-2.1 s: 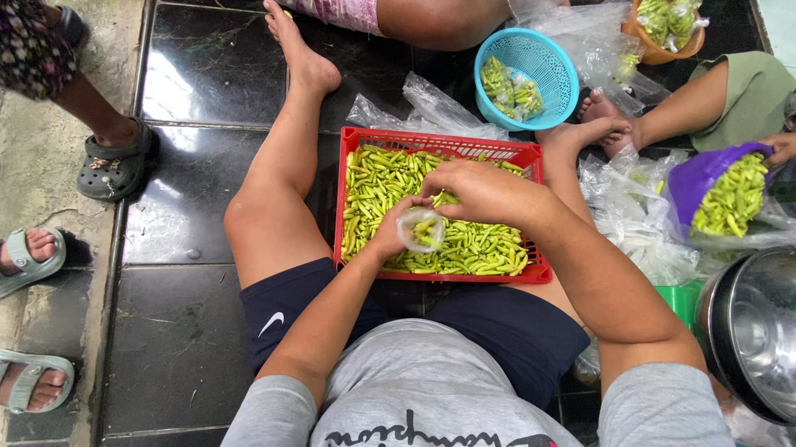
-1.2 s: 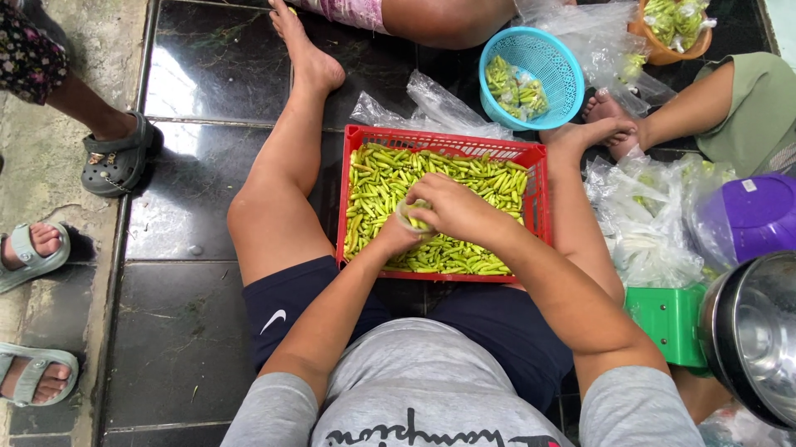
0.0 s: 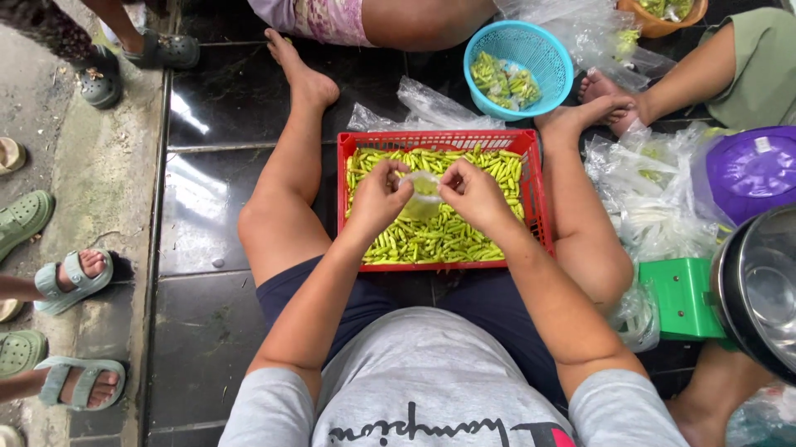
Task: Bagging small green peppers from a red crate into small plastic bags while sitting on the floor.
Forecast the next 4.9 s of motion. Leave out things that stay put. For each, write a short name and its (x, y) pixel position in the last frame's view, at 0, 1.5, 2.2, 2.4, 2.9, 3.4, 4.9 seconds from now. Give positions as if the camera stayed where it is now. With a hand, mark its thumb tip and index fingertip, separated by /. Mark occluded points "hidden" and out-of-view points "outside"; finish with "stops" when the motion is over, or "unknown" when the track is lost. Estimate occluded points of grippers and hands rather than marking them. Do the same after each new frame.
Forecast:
small clear plastic bag of peppers: (422, 197) (429, 260) (451, 232) (471, 225) (443, 230) (434, 217) (440, 251)
left hand: (410, 186)/(406, 172) (430, 278)/(430, 264) (423, 234)/(427, 252) (414, 219)/(460, 249) (441, 259)/(445, 259) (435, 241)/(449, 207) (434, 235)/(432, 211)
right hand: (439, 190)/(443, 182) (475, 203)/(472, 200) (463, 192)/(457, 213) (409, 234)/(415, 242) (445, 240)/(445, 248) (428, 234)/(424, 225) (436, 238)/(442, 232)

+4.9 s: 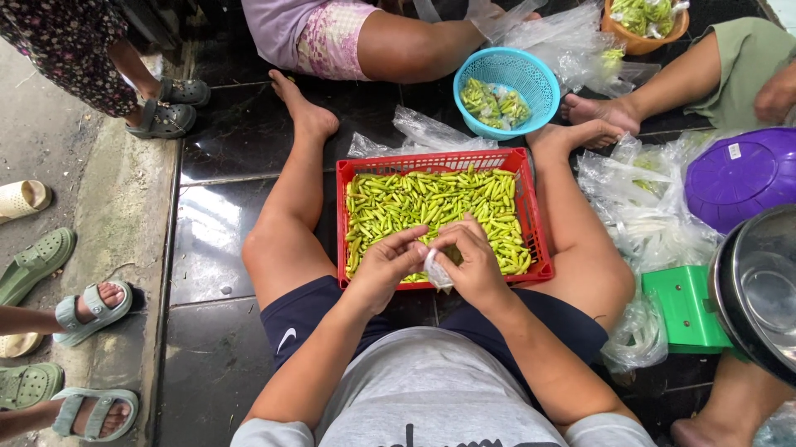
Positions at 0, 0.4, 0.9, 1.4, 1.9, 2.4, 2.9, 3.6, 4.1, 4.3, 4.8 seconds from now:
red plastic crate of green peppers: (440, 220) (440, 220) (440, 220) (440, 220) (440, 218) (426, 190) (427, 188) (408, 195) (413, 180) (413, 172) (424, 151)
small clear plastic bag of peppers: (438, 267) (437, 279) (469, 249) (510, 75) hidden hidden hidden hidden hidden hidden hidden
left hand: (428, 250)/(426, 228) (434, 263)/(422, 223) (419, 254)/(413, 224) (409, 261)/(407, 238) (442, 286)/(447, 256) (419, 251)/(421, 216) (417, 252)/(419, 221) (395, 260)/(397, 238) (406, 240)/(404, 216) (407, 227)/(405, 205) (419, 204)/(415, 180)
right hand: (431, 254)/(436, 248) (432, 304)/(424, 249) (465, 262)/(462, 240) (559, 162)/(571, 149) (606, 225)/(612, 240) (608, 218)/(607, 223) (535, 243)/(532, 249) (522, 249)/(519, 251) (530, 189)/(543, 187) (482, 185)/(484, 167) (571, 215)/(581, 203)

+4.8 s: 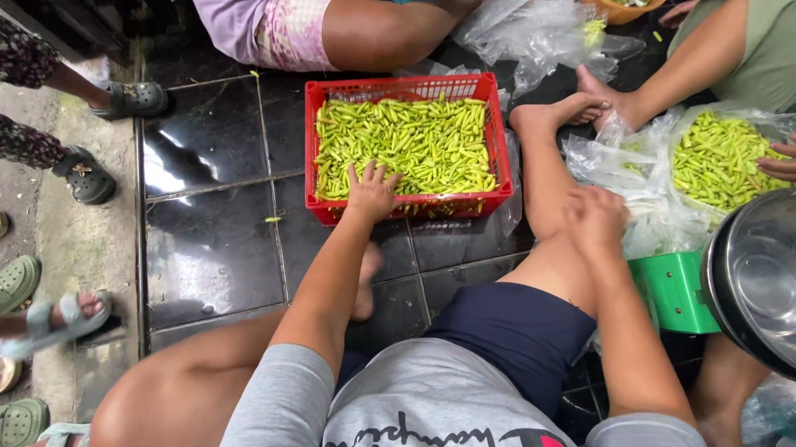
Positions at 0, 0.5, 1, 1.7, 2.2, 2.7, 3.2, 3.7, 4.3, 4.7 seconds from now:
red plastic crate of green peppers: (405, 145) (399, 166) (396, 197) (400, 190) (395, 189) (391, 183) (390, 177) stops
left hand: (404, 202)/(398, 177) (415, 232)/(402, 221) (402, 253)/(397, 233) (255, 195)/(257, 192) (251, 171)/(244, 157) (393, 224)/(382, 205) (419, 245)/(402, 220) (426, 241)/(407, 232) (432, 245)/(414, 237) (432, 243)/(412, 236)
right hand: (562, 206)/(572, 193) (570, 231)/(576, 223) (565, 231)/(569, 226) (489, 207)/(514, 192) (496, 219)/(480, 194) (521, 151)/(525, 138) (489, 136)/(484, 126) (501, 132)/(499, 145) (506, 176)/(512, 160) (582, 279)/(580, 278)

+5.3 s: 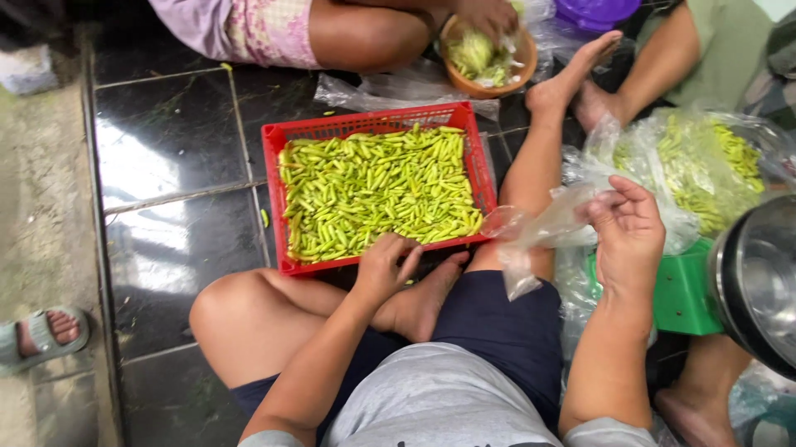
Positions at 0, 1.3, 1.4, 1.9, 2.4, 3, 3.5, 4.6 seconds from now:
small clear plastic bag: (566, 217) (410, 214) (406, 214) (405, 195) (396, 215) (403, 236) (415, 243) (406, 231)
long empty clear plastic bag: (512, 248) (522, 217) stops
left hand: (420, 249)/(415, 248) (414, 234)/(408, 212) (404, 232)/(400, 232) (389, 234)/(390, 238) (420, 254)/(407, 243) (395, 242)/(386, 234) (406, 244)/(399, 230) (390, 243)/(387, 219)
right hand: (593, 202)/(614, 182) (423, 222)/(413, 230) (422, 221)/(414, 215) (424, 232)/(427, 229) (431, 227)/(427, 222) (430, 218)/(420, 234) (434, 223)/(431, 229) (407, 248)/(409, 225)

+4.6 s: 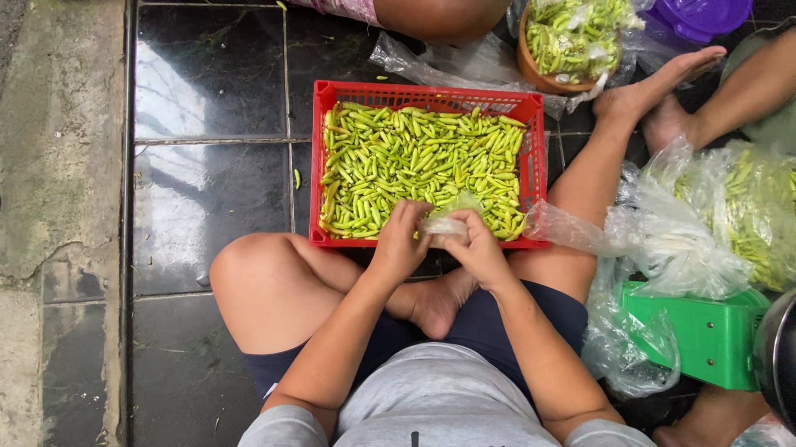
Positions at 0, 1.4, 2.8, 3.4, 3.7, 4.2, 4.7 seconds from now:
small clear plastic bag: (448, 222) (338, 171) (399, 181) (402, 185) stops
left hand: (428, 231)/(431, 207) (326, 154)/(305, 148) (408, 192)/(388, 161) (417, 194)/(389, 156) (418, 194)/(390, 155) (418, 194)/(386, 155) (417, 199)/(382, 154)
right hand: (444, 240)/(450, 216) (381, 239)/(382, 202) (432, 196)/(415, 182) (424, 187)/(408, 170) (429, 184)/(408, 165) (414, 180)/(399, 183) (431, 161)/(418, 149)

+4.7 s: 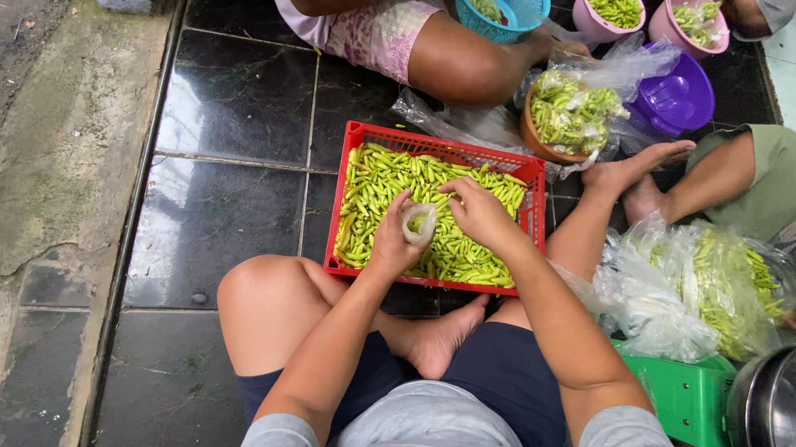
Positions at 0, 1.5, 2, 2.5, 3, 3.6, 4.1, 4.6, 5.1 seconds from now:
small clear plastic bag: (418, 223) (422, 224) (420, 226) (422, 230) (427, 236) (430, 234) stops
left hand: (431, 235)/(407, 190) (435, 234)/(418, 192) (436, 235)/(412, 188) (437, 236)/(408, 190) (446, 264)/(415, 186) (423, 225)/(420, 224) (423, 222)/(419, 222) (425, 223)/(422, 222) (419, 219)/(417, 219)
right hand: (451, 202)/(440, 190) (440, 229)/(433, 216) (436, 231)/(419, 215) (435, 229)/(422, 218) (439, 234)/(441, 219) (443, 232)/(435, 229) (443, 264)/(447, 231) (429, 265)/(439, 242) (466, 237)/(467, 231)

